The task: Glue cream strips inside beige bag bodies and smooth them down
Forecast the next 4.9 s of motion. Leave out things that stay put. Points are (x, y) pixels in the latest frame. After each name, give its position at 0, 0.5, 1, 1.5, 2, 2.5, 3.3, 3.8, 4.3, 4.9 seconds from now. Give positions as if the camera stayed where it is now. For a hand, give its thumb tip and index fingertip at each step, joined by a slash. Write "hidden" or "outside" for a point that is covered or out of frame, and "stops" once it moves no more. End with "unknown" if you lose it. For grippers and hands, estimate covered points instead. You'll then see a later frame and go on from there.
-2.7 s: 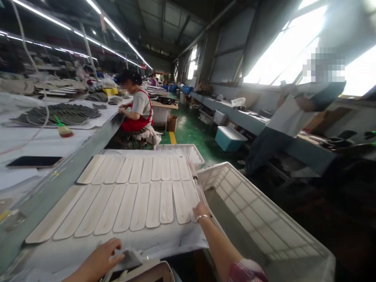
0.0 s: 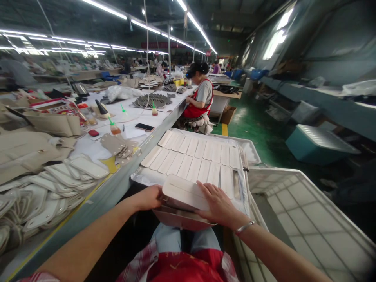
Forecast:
cream oblong strip: (187, 193) (179, 203) (176, 204) (177, 204) (177, 204) (182, 208) (182, 209) (185, 208) (184, 204) (185, 202)
beige bag body with handle: (183, 217) (181, 216) (179, 220) (178, 223) (180, 219) (178, 216) (174, 217) (174, 220) (177, 218) (194, 224)
left hand: (165, 201)/(170, 195) (162, 199)/(160, 189) (161, 202)/(161, 190) (158, 194)/(160, 194) (157, 194)/(150, 202) (158, 200)/(154, 204) (159, 197)/(155, 200) (197, 234)/(209, 216) (199, 220)/(207, 218) (162, 191)/(161, 188)
right hand: (198, 212)/(198, 182) (188, 212)/(184, 192) (187, 215)/(182, 194) (189, 215)/(182, 195) (189, 216)/(182, 196) (206, 187)/(204, 187) (208, 206)/(200, 214) (213, 205)/(202, 207) unknown

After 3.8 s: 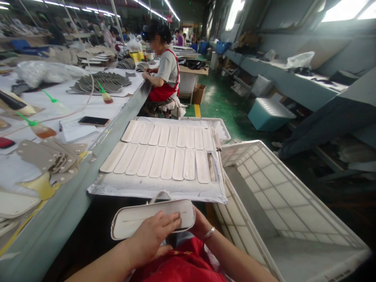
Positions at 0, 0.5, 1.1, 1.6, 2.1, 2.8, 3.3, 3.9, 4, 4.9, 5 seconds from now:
cream oblong strip: (154, 219) (151, 218) (151, 218) (155, 216) (157, 215) (156, 215) (158, 217) (157, 219) (157, 219) (159, 216) (161, 216)
beige bag body with handle: (154, 219) (151, 218) (151, 228) (155, 226) (157, 223) (155, 224) (158, 218) (157, 219) (157, 219) (159, 216) (161, 216)
left hand: (170, 248)/(183, 221) (170, 232)/(180, 224) (114, 214)/(115, 207) (109, 215)/(124, 214) unknown

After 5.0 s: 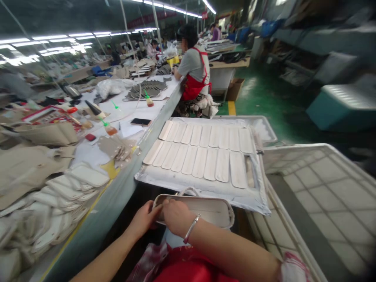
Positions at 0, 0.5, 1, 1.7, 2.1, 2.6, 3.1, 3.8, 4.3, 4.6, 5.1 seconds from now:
cream oblong strip: (196, 211) (188, 212) (190, 211) (192, 211) (192, 212) (193, 211) (185, 212) (186, 212) (186, 212) (187, 211) (187, 209)
beige bag body with handle: (196, 211) (188, 214) (190, 211) (192, 211) (192, 212) (193, 211) (185, 211) stops
left hand: (160, 204)/(159, 208) (157, 204)/(154, 212) (154, 202)/(152, 213) (157, 202)/(153, 212) (157, 202)/(153, 213) (157, 198)/(155, 212) (163, 204)/(152, 209) (214, 233)/(218, 226) (218, 240)/(220, 223) (202, 230)/(206, 207) (159, 203)/(153, 206)
right hand: (166, 216)/(164, 212) (228, 212)/(232, 222) unknown

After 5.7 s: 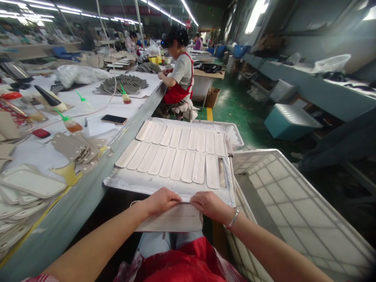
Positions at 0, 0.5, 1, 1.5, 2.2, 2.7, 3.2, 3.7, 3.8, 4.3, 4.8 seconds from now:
cream oblong strip: (169, 218) (170, 221) (169, 219) (165, 218) (161, 216) (158, 214) (164, 214) (161, 218) (162, 217) stops
beige bag body with handle: (169, 217) (170, 219) (169, 217) (165, 217) (161, 216) (158, 214) (164, 214) (161, 218) (162, 218) stops
left hand: (180, 203)/(185, 205) (177, 209)/(185, 210) (176, 209)/(182, 207) (168, 209)/(179, 205) (144, 208)/(159, 203) unknown
right hand: (192, 203)/(192, 207) (193, 209)/(194, 213) (190, 205)/(191, 206) (180, 204)/(183, 203) (158, 203)/(161, 201) (142, 203)/(145, 201) (178, 205)/(182, 204) (193, 235)/(190, 236) (193, 233)/(191, 236) (194, 228)/(201, 227) (186, 225)/(183, 234)

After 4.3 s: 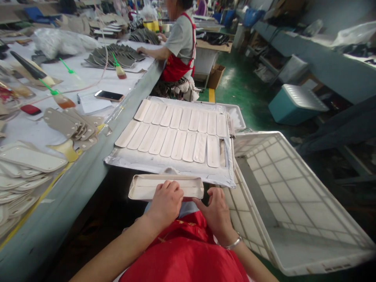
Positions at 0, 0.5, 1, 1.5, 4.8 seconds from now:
cream oblong strip: (166, 187) (166, 186) (165, 184) (164, 184) (153, 192)
beige bag body with handle: (166, 189) (166, 187) (165, 184) (164, 184) (153, 192)
yellow plastic scraper: (64, 149) (64, 149) (64, 149) (64, 149) (190, 177)
left hand: (182, 197)/(181, 199) (180, 194)/(180, 195) (168, 192)/(168, 193) (165, 189)/(164, 192) (154, 211)/(166, 206)
right hand: (197, 198)/(204, 197) (189, 195)/(186, 203) (185, 193)/(182, 199) (172, 191)/(170, 198) (179, 174)/(174, 172)

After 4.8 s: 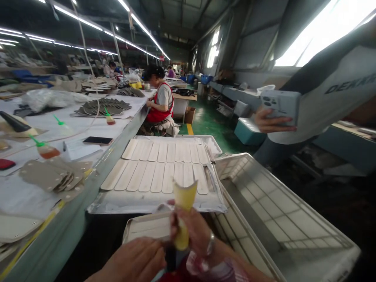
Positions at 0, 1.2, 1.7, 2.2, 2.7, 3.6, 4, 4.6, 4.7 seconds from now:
cream oblong strip: (154, 230) (163, 229) (162, 231) (163, 230) (164, 228) (164, 225) (162, 225) stops
beige bag body with handle: (154, 230) (163, 231) (163, 233) (163, 233) (164, 230) (164, 227) (162, 226) stops
yellow plastic scraper: (184, 210) (206, 216) (207, 214) (199, 211) (228, 230) (213, 235) (212, 232) (208, 238) (208, 238)
left hand: (158, 252)/(169, 243) (192, 195)/(192, 211) (190, 201)/(190, 216) (187, 215)/(187, 213) (202, 245)/(193, 207) (192, 229)/(196, 204) (190, 226)/(195, 204) (188, 225)/(195, 206) (186, 226)/(194, 206)
right hand: (176, 207)/(171, 206) (191, 199)/(195, 207) (190, 204)/(193, 209) (183, 204)/(188, 208) (211, 214)/(215, 225) (202, 225)/(203, 223) (200, 226)/(202, 223) (196, 226)/(200, 227) (196, 225)/(199, 227)

